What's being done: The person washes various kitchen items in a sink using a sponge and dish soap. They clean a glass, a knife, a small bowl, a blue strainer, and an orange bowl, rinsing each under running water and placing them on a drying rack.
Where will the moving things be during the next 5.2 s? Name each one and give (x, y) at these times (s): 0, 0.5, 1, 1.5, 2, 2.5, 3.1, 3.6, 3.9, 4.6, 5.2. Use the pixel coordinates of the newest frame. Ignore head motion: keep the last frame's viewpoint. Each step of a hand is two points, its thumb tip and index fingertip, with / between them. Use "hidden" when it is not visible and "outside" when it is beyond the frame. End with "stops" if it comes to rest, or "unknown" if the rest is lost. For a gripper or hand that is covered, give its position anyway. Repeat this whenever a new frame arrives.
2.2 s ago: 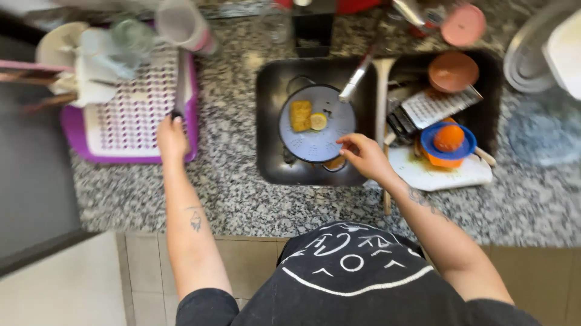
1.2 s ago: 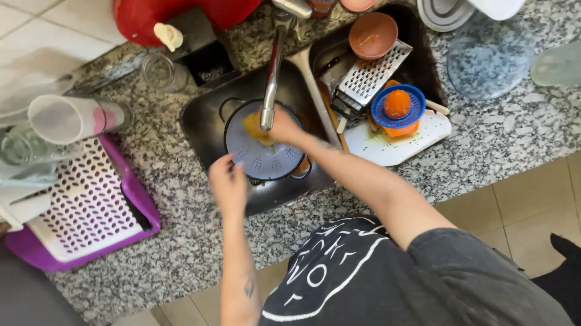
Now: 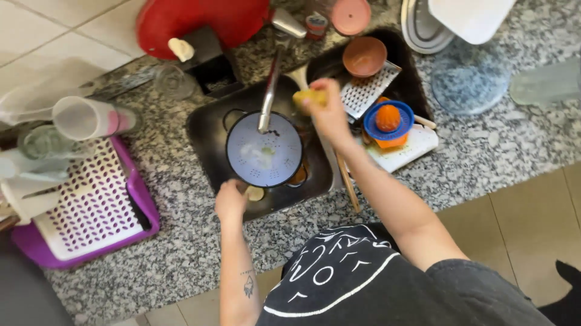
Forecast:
yellow sponge: (310, 99) (254, 107) (279, 146) (306, 171) (308, 189) (325, 174) (334, 168) (318, 147) (277, 137) (256, 136) (275, 138)
clear bottle of pink dish soap: (316, 20) (316, 20) (366, 15) (326, 147) (320, 204) (359, 184) (383, 132) (364, 122) (341, 41) (326, 11) (326, 11)
left hand: (247, 193)/(240, 184) (242, 110)/(237, 103) (263, 146)/(267, 137) (288, 175)/(293, 163) (287, 188)/(296, 178) (305, 175)/(311, 161) (314, 167)/(319, 156) (304, 151)/(308, 141) (264, 141)/(266, 133) (250, 143)/(246, 141) (267, 141)/(263, 126)
right hand: (299, 101)/(311, 87) (289, 64)/(293, 61) (346, 21)/outside (315, 176)/(306, 172) (299, 238)/(303, 233) (338, 225)/(337, 219) (368, 172)/(362, 165) (371, 139)/(366, 117) (333, 52)/(347, 28) (256, 141)/(259, 113) (340, 88)/(345, 88)

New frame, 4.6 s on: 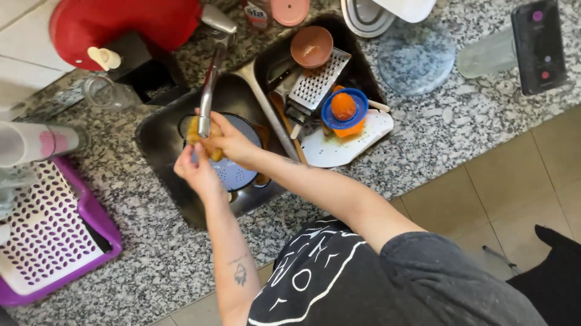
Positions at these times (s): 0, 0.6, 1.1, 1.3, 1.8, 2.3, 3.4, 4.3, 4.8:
yellow sponge: (205, 139) (227, 139) (248, 139) (235, 136) (220, 150) hidden (202, 150) (239, 141) (229, 124)
small terracotta-pink bowl: (311, 46) (311, 46) (222, 133) (226, 143) (215, 148) (217, 147) (219, 152) (227, 140) (229, 133)
left hand: (199, 146)/(196, 145) (202, 141)/(196, 126) (214, 136)/(224, 127) (209, 137)/(221, 130) (201, 126)/(222, 123) (196, 133)/(220, 127) (215, 145)/(213, 139) (182, 132)/(203, 127) (227, 129)/(203, 122)
right hand: (203, 143)/(204, 114) (286, 80)/(291, 79) (237, 146)/(237, 140) (225, 133)/(225, 126) (209, 153)/(206, 145) (214, 151)/(216, 152) (202, 154)/(198, 135) (227, 105)/(220, 125) (220, 111)/(220, 121)

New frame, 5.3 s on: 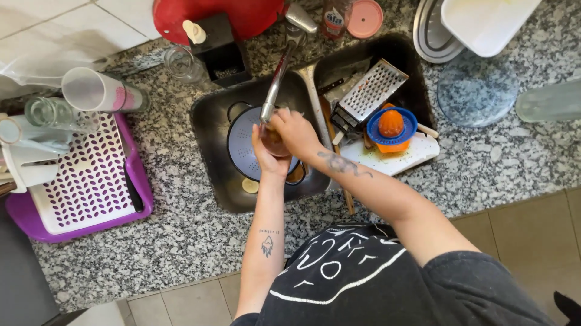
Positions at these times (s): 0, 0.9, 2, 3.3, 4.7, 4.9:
yellow sponge: (271, 135) (340, 121) stops
small terracotta-pink bowl: (276, 142) (270, 138) (282, 127) (275, 125) (275, 164) (264, 167)
left hand: (252, 126)/(269, 119) (260, 119)/(259, 108) (281, 150)/(288, 144) (283, 127)/(263, 112) (285, 175)/(275, 146) (275, 179)/(260, 151)
right hand: (280, 131)/(275, 128) (269, 120)/(264, 120) (291, 115)/(280, 107) (294, 115)/(294, 114) (302, 198)/(297, 179) (304, 206)/(301, 188)

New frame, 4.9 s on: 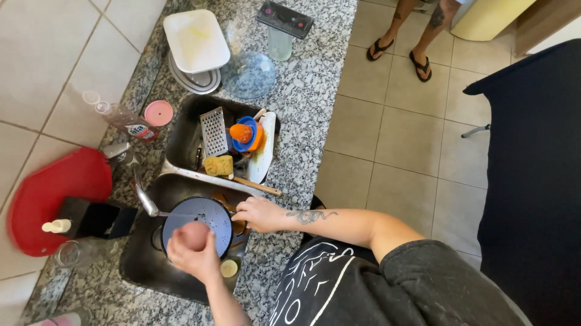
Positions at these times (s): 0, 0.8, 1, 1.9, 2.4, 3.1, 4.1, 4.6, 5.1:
small terracotta-pink bowl: (193, 236) (185, 265) (199, 262) outside outside stops
left hand: (207, 233)/(177, 231) (205, 260)/(170, 264) (214, 256)/(177, 264) outside (204, 249)/(195, 253) (236, 207)/(229, 208) outside (175, 290)/(150, 317) (159, 195)/(175, 198)
right hand: (248, 225)/(231, 219) (244, 206)/(213, 183) (237, 202)/(216, 169) (228, 199)/(220, 199) (256, 127)/(253, 121) (241, 122)/(222, 110) (255, 312)/outside (247, 225)/(236, 227) (241, 157)/(234, 156)

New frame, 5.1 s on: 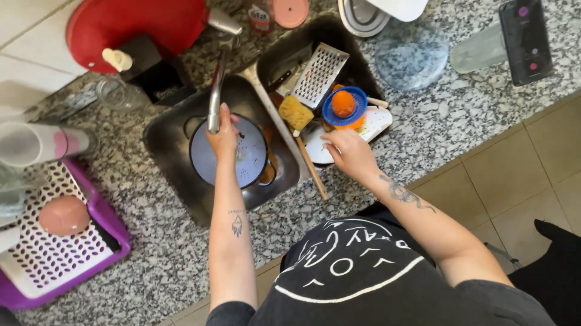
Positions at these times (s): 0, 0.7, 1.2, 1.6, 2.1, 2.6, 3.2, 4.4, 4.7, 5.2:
yellow sponge: (295, 112) (295, 112) (295, 112) (295, 112) (295, 112) (295, 112) (295, 112) (232, 119) (226, 134) (218, 157)
blue strainer ring: (345, 107) (343, 106) (341, 108) (344, 114) (328, 101) (219, 141) (227, 146) (232, 139) (234, 146) (214, 139)
orange juicer bowl: (345, 111) (344, 112) (344, 109) (344, 114) (344, 118) (340, 122) stops
left hand: (225, 106)/(236, 119) (320, 117)/(311, 95) (349, 126)/(351, 125) (357, 123)/(359, 117) (347, 106)/(343, 104) (199, 155)/(203, 150) (196, 111)/(204, 100) (198, 139)/(209, 131) (205, 145)/(212, 138) (190, 141)/(198, 133)
right hand: (324, 144)/(320, 138) (363, 97)/(363, 86) (369, 108)/(369, 105) (373, 121)/(375, 123) (368, 126)/(371, 125) (258, 138)/(257, 127) (229, 138)/(224, 134) (225, 135)/(222, 115) (215, 116)/(220, 113) (213, 161)/(221, 156)

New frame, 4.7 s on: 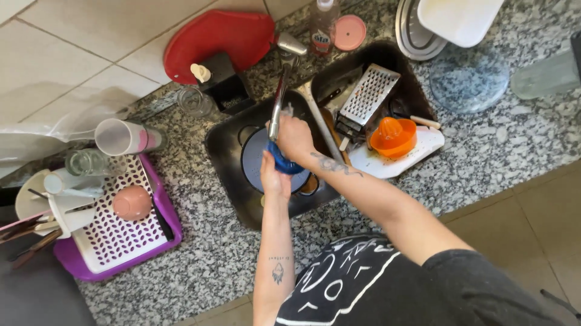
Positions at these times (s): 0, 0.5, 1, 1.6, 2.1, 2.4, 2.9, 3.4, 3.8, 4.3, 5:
yellow sponge: (284, 144) (273, 164) (285, 147) (296, 130) stops
blue strainer ring: (286, 156) (269, 148) (275, 157) (283, 146) (277, 131) (275, 155) (302, 138) (270, 161) (276, 167) (279, 153) (268, 141)
left hand: (264, 152)/(270, 146) (252, 147)/(258, 141) (249, 156)/(257, 150) (274, 133)/(274, 135) (255, 128)/(255, 123) (257, 132)/(262, 123) (250, 144)/(256, 132) (245, 147)/(254, 136) (253, 150)/(263, 153) (257, 151)/(257, 142) (263, 153)/(258, 135)
right hand: (277, 126)/(282, 124) (272, 166)/(279, 163) (265, 134)/(278, 135) (285, 135)/(282, 134) (278, 138)/(274, 136) (277, 149)/(275, 146) (268, 158)/(277, 138) (279, 153)/(283, 141) (258, 155)/(270, 140) (292, 136)/(288, 138) (283, 129)/(278, 133)

